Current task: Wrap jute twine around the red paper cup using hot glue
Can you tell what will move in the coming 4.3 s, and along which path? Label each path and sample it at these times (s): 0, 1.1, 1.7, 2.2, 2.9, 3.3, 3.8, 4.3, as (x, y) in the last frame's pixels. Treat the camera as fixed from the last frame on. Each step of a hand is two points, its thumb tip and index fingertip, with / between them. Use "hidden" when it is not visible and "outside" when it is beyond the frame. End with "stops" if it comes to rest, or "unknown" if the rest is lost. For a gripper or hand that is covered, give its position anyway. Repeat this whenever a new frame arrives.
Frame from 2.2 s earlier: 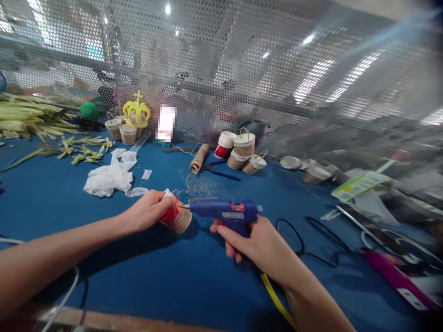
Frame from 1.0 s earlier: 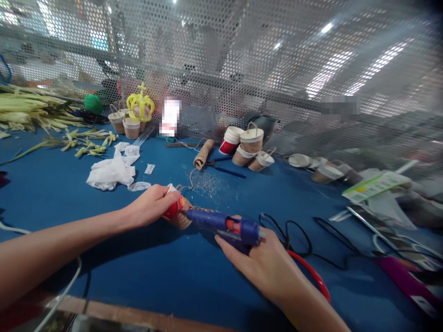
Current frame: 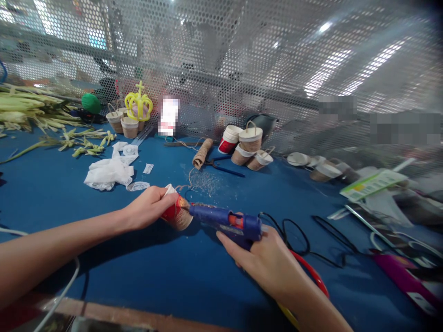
blue hot glue gun: (231, 224) (233, 218) (234, 218) (233, 223) (232, 217) (231, 226) (232, 226) (230, 214)
left hand: (180, 195)/(178, 212) (179, 198)/(168, 217) (180, 199)/(170, 217) (179, 198)/(175, 215) (179, 199)/(171, 217) (179, 198)/(182, 214) (179, 198)/(180, 213) (179, 198)/(169, 217)
right hand: (219, 233)/(230, 246) (220, 226)/(238, 250) (220, 227)/(238, 249) (218, 234)/(230, 246) (220, 226)/(238, 248) (218, 237)/(231, 250) (217, 235)/(234, 254) (219, 226)/(240, 255)

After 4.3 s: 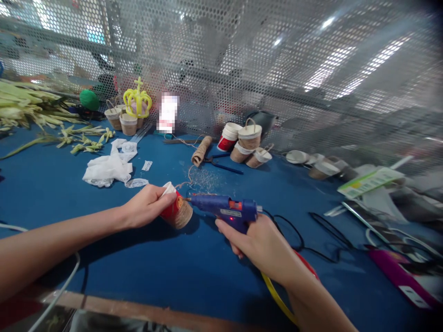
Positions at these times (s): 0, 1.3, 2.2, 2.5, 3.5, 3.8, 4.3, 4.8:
red paper cup partly wrapped in twine: (176, 207) (176, 207) (180, 212) (179, 214) (181, 218) (182, 219) (177, 195) (177, 195)
blue hot glue gun: (228, 209) (231, 181) (240, 187) stops
jute twine strand: (190, 176) (190, 176) (200, 193) (199, 196) (195, 196) (192, 193) (192, 176) (191, 175)
left hand: (177, 194)/(167, 213) (175, 194)/(161, 210) (183, 195)/(178, 210) (183, 197)/(179, 213) (183, 204)/(173, 221) (183, 205)/(173, 223) (179, 186)/(186, 189) (179, 191)/(186, 194)
right hand: (216, 221)/(237, 249) (227, 180)/(227, 190) (204, 183)/(202, 190) (204, 185)/(203, 194) (194, 190)/(196, 201) (189, 193)/(192, 204) (186, 198)/(193, 189) (186, 202)/(195, 191)

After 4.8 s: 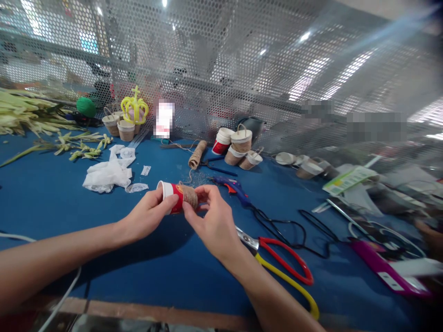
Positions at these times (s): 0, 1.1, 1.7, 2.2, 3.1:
red paper cup partly wrapped in twine: (178, 197) (179, 198) (180, 197) (179, 214) (177, 208)
blue hot glue gun: (234, 187) (234, 187) (234, 187) (234, 187) (236, 174)
jute twine strand: (190, 178) (191, 178) (192, 182) (179, 183) (184, 175)
left hand: (180, 194)/(186, 197) (179, 196)/(186, 197) (182, 194)/(186, 199) (187, 204)/(172, 219) (177, 198)/(164, 212)
right hand: (186, 204)/(194, 193) (187, 205)/(195, 193) (195, 194)/(195, 191) (187, 195)/(174, 193) (237, 187)/(237, 184)

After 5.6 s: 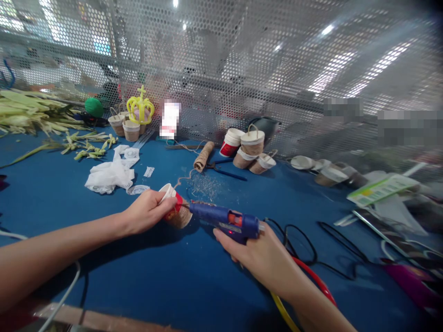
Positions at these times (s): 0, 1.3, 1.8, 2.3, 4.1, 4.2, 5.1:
blue hot glue gun: (230, 222) (230, 223) (228, 230) (230, 226) (226, 230) (229, 227) (243, 199)
left hand: (176, 199)/(166, 216) (175, 200)/(166, 219) (176, 201)/(179, 215) (176, 199)/(172, 219) unknown
right hand: (216, 230)/(230, 242) (216, 230)/(231, 245) (213, 237)/(222, 245) (216, 234)/(231, 248) (213, 238)/(225, 247) (215, 234)/(231, 248) (229, 211)/(234, 214)

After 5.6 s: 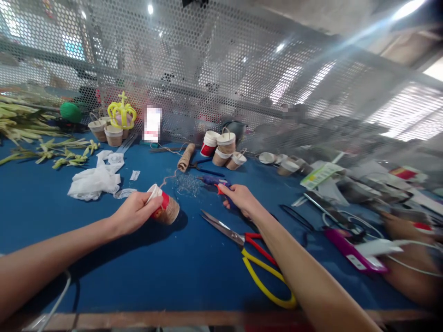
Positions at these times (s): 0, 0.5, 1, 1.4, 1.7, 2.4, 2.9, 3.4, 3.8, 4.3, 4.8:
red paper cup partly wrapped in twine: (164, 206) (166, 210) (169, 216) (170, 219) (172, 222) (173, 222) (172, 223) (171, 210) (169, 199) (169, 216) (166, 214)
jute twine strand: (170, 177) (170, 177) (183, 193) (188, 198) (187, 200) (184, 200) (182, 199) (175, 187) (176, 184) (171, 191) (168, 180)
left hand: (161, 198)/(148, 211) (163, 205)/(151, 221) (169, 207)/(165, 221) (171, 205)/(168, 218) (171, 209)/(170, 221) (168, 217)/(153, 233) (167, 220)/(152, 238) (165, 205)/(168, 217) (165, 197)/(171, 199) (174, 215)/(166, 220) (170, 206)/(164, 218)
right hand: (218, 184)/(226, 196) (182, 185)/(182, 198) (184, 183)/(182, 188) (192, 187)/(191, 191) (190, 189)/(190, 194) (183, 195)/(183, 201) (178, 200)/(179, 207) (185, 190)/(178, 199) (175, 207)/(176, 188) (179, 196)/(166, 199) (204, 181)/(196, 186)

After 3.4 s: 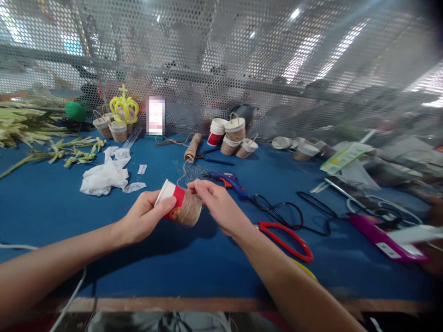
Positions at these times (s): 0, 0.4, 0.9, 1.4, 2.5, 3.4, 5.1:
red paper cup partly wrapped in twine: (180, 203) (178, 192) (179, 209) (175, 207) (173, 201) stops
blue hot glue gun: (230, 182) (230, 182) (230, 182) hidden (226, 193) (220, 208) (224, 209)
jute twine strand: (183, 179) (185, 176) (180, 183) (177, 171) stops
left hand: (174, 198)/(177, 210) (173, 190)/(179, 192) (184, 207)/(176, 212) (179, 199)/(174, 211) (173, 193)/(170, 207) (175, 191)/(180, 203) (174, 196)/(179, 208)
right hand: (193, 181)/(187, 191) (184, 199)/(185, 181) (187, 189)/(175, 192) (214, 172)/(205, 177) (214, 205)/(216, 213) (210, 217)/(213, 218) (214, 219)/(217, 225)

